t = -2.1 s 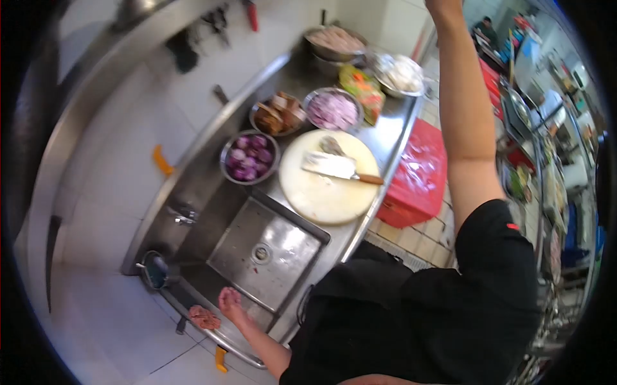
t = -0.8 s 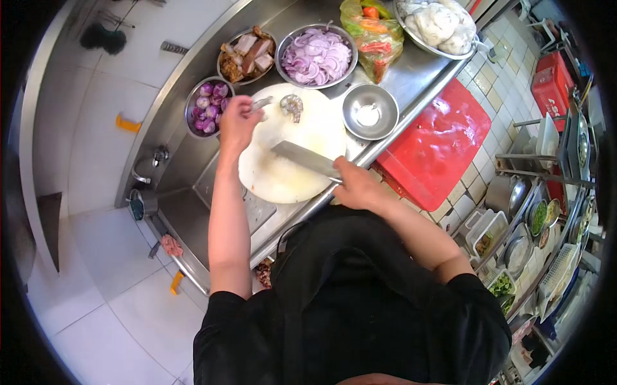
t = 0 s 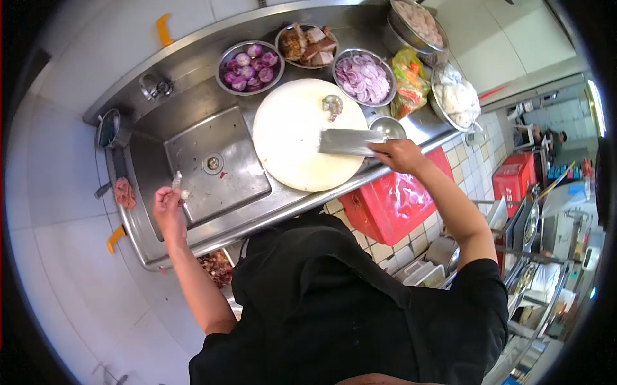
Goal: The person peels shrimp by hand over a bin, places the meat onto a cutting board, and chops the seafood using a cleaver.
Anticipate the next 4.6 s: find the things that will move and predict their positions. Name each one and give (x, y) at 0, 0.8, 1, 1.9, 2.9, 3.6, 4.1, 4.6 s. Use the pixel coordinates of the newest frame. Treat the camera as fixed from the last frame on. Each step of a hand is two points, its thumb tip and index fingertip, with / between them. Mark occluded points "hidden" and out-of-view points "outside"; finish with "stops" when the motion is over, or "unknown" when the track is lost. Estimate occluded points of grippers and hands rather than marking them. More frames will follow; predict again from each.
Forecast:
cleaver with wooden handle: (353, 142) (287, 166) (285, 158) (367, 153) (268, 134) (328, 144) (352, 156) (339, 153)
raw grey shrimp: (178, 184) (159, 215) (163, 194) (147, 222) (150, 209) (199, 176) (336, 159) (333, 162)
left hand: (175, 187)/(170, 187) (158, 217)/(154, 215) (161, 196)/(155, 191) (148, 226)/(142, 224) (161, 206)/(155, 206) (224, 167)/(217, 160) (317, 167)/(316, 159) (317, 170)/(318, 162)
right hand: (378, 154)/(370, 143) (317, 172)/(307, 159) (315, 166)/(307, 151) (393, 166)/(389, 155) (306, 136)/(301, 137) (358, 160)/(358, 146) (351, 184)/(352, 172) (344, 180)/(346, 173)

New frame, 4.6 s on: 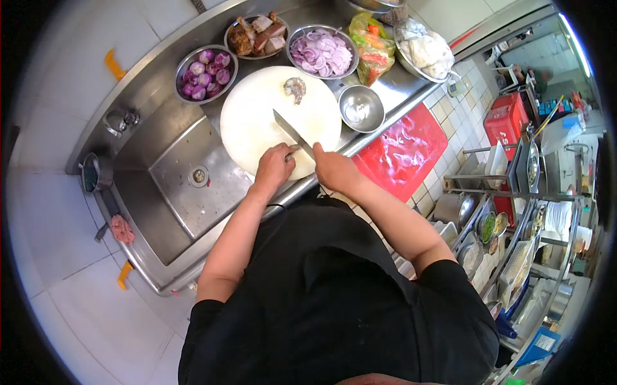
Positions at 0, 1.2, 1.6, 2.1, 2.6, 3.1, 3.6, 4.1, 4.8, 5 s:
cleaver with wooden handle: (297, 137) (297, 137) (299, 143) (303, 154) (294, 144) (298, 150) (300, 159) (293, 151) (311, 144) (311, 153)
raw grey shrimp: (294, 148) (296, 156) (295, 158) (294, 159) (296, 161) (294, 162) (294, 162) (296, 161) (304, 156) (303, 157)
right hand: (322, 161)/(323, 154) (321, 162)/(321, 152) (321, 165)/(323, 156) (331, 184)/(331, 174) (321, 168)/(321, 158) (323, 172)/(323, 161) (325, 184)/(326, 177) (320, 175)/(320, 167) (332, 170)/(337, 163) (332, 178)/(336, 170)

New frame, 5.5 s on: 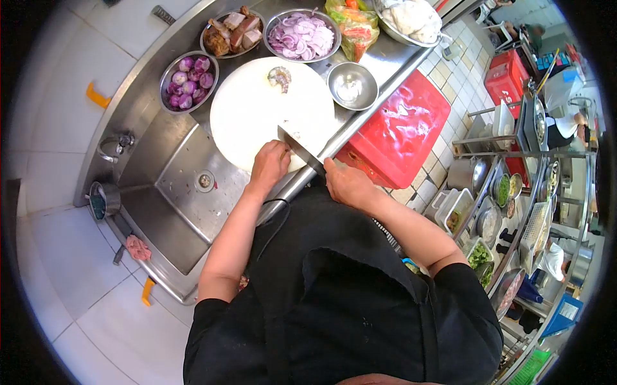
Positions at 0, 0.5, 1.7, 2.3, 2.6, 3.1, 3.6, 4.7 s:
cleaver with wooden handle: (303, 152) (312, 123) (289, 134) (280, 133) (277, 132) (285, 146) (276, 135) (268, 133)
raw grey shrimp: (289, 146) (300, 121) stops
raw grey shrimp: (281, 80) (281, 80) (273, 144) (277, 148) (278, 149) (276, 154) (270, 148) (273, 154)
left hand: (287, 151)/(287, 146) (270, 120)/(269, 113) (275, 149)/(265, 145) (276, 152)/(272, 145) (278, 153)/(274, 146) (276, 155)/(275, 146) (277, 152)/(276, 145) (276, 159)/(276, 151)
right hand: (331, 173)/(331, 165) (339, 147)/(342, 140) (318, 155)/(320, 148) (311, 155)/(310, 146) (306, 151)/(305, 141) (313, 173)/(313, 164) (301, 173)/(301, 151) (293, 162)/(292, 147)

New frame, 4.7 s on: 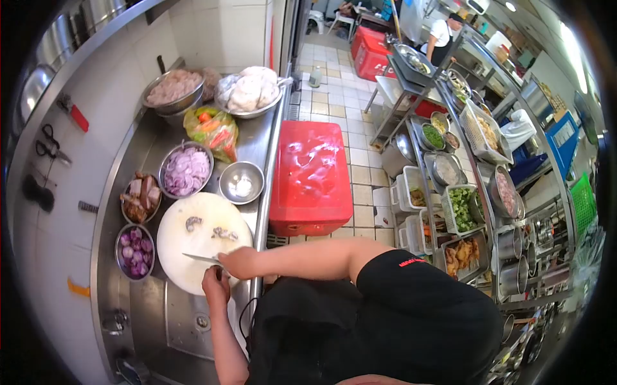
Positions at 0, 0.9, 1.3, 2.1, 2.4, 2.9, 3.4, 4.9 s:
cleaver with wooden handle: (204, 259) (212, 268) (219, 270) (215, 261) (215, 228) (222, 250) (213, 245) (220, 258)
raw grey shrimp: (219, 271) (217, 272) (220, 273) (222, 269) (214, 245) hidden hidden hidden
raw grey shrimp: (193, 222) (193, 222) (193, 222) (193, 222) (193, 222) (192, 222) (212, 261) (223, 265)
left hand: (224, 273)/(220, 268) (220, 274)/(217, 271) (218, 275)/(217, 271) (224, 272)/(221, 269) (203, 249)/(202, 244) (190, 223)/(189, 218) (211, 264)/(206, 261) (223, 268)/(217, 263)
right hand: (234, 268)/(227, 258) (240, 272)/(237, 264) (248, 273)/(243, 265) (239, 264)/(238, 258) (241, 236)/(241, 230) (248, 245)/(247, 241) (242, 244)/(239, 240) (251, 262)/(246, 255)

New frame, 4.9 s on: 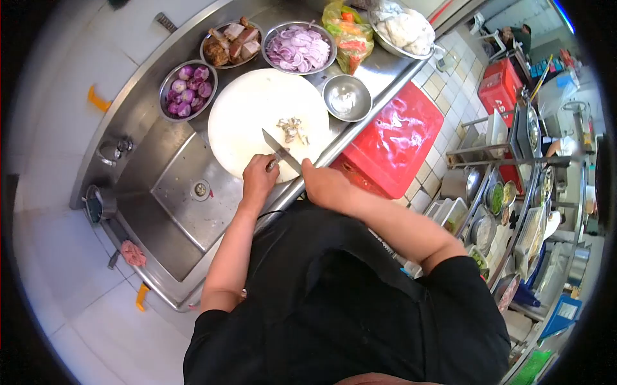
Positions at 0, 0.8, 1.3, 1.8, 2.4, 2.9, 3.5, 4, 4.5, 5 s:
cleaver with wooden handle: (283, 153) (279, 154) (274, 148) (280, 160) (277, 157) (277, 157) (305, 157) (292, 153) (299, 154) (316, 160)
left hand: (275, 163)/(272, 155) (275, 166)/(274, 157) (275, 167)/(274, 160) (275, 165)/(274, 159) (273, 164)/(273, 158) (273, 166)/(274, 160) (276, 189)/(279, 182) (278, 193)/(283, 185) (243, 167)/(240, 159) (285, 137)/(284, 131)
right hand: (312, 179)/(311, 169) (306, 178)/(307, 170) (300, 167)/(301, 159) (307, 187)/(308, 177) (304, 182)/(305, 174) (305, 184)/(305, 176) (318, 165)/(319, 159) (329, 172)/(327, 159) (335, 176)/(334, 163) (349, 177)/(348, 168)

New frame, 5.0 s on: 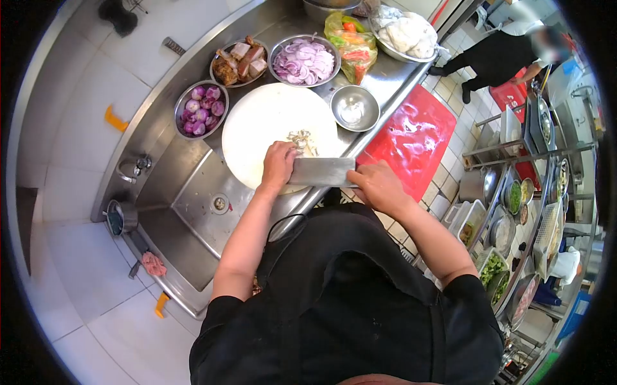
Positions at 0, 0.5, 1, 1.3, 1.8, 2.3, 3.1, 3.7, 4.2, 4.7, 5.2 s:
cleaver with wooden handle: (324, 171) (335, 150) (311, 149) (386, 115) (415, 129) (416, 133) (398, 118) (301, 136) (303, 150) (301, 151) (297, 150)
pile of chopped shrimp: (303, 142) (303, 149) (297, 147) (360, 103) (354, 108) stops
piece of raw pink fish: hidden hidden hidden hidden hidden outside (313, 36) (291, 155) stops
left hand: (296, 150)/(295, 145) (306, 157)/(302, 139) (298, 129)/(290, 121) (360, 86)/(359, 81) (353, 24)/(350, 22) outside (317, 36)/(309, 37) (293, 160)/(288, 149) stops
right hand: (357, 186)/(355, 177) (356, 169)/(356, 165) (323, 169)/(326, 164) (395, 140)/(395, 140) (424, 155)/(424, 156) (428, 158)/(428, 157) (415, 144)/(417, 144) (329, 156)/(329, 150) (331, 177)/(331, 170) (331, 179)/(331, 172) (326, 176)/(326, 167)

